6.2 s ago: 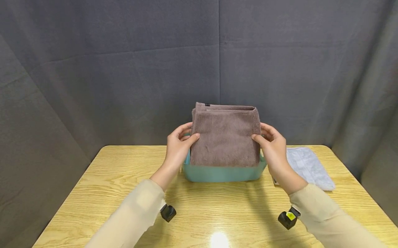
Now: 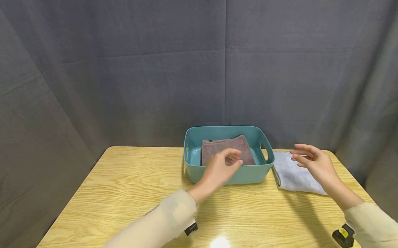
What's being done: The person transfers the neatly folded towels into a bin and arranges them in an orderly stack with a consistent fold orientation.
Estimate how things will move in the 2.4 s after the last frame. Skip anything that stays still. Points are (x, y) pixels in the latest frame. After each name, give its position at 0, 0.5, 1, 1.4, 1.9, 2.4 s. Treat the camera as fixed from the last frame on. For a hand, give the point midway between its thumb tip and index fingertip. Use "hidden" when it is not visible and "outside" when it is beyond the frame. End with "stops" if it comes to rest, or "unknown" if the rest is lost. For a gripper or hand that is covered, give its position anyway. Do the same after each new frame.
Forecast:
left hand: (241, 155) (256, 164) (270, 177) (277, 183) (285, 177) (285, 174)
right hand: (288, 149) (294, 155) (306, 161) (315, 165) stops

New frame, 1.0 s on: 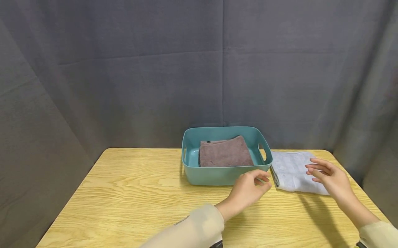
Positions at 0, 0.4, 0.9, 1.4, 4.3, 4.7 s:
light gray folded towel: (299, 172) (299, 172) (299, 172) (299, 172) hidden (311, 177)
left hand: (268, 177) (275, 184) (284, 177) (283, 174) unknown
right hand: (304, 161) (313, 165) stops

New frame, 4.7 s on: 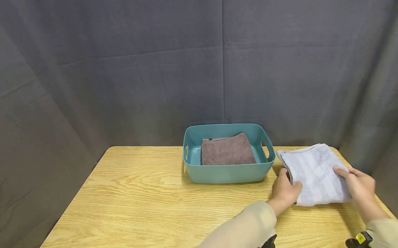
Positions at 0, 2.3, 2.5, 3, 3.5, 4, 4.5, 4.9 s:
light gray folded towel: (315, 175) (317, 191) (312, 190) (300, 193) (287, 195) (273, 197) (259, 196) (251, 194)
left hand: (290, 174) (289, 188) (283, 189) (270, 192) (257, 194) (244, 196) (231, 195) (224, 194)
right hand: (334, 164) (330, 180) (326, 179) (316, 180) (304, 182) (292, 183) (278, 182) (272, 180)

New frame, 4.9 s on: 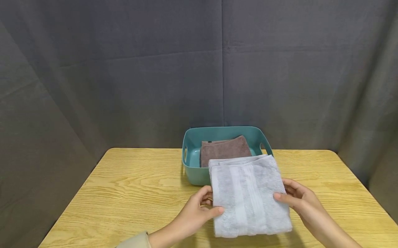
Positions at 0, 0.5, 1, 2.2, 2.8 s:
light gray folded towel: (249, 196) (241, 193) (236, 183) (234, 160) hidden
left hand: (222, 196) (215, 192) (207, 181) (207, 159) unknown
right hand: (270, 183) (262, 180) (257, 172) (255, 151) unknown

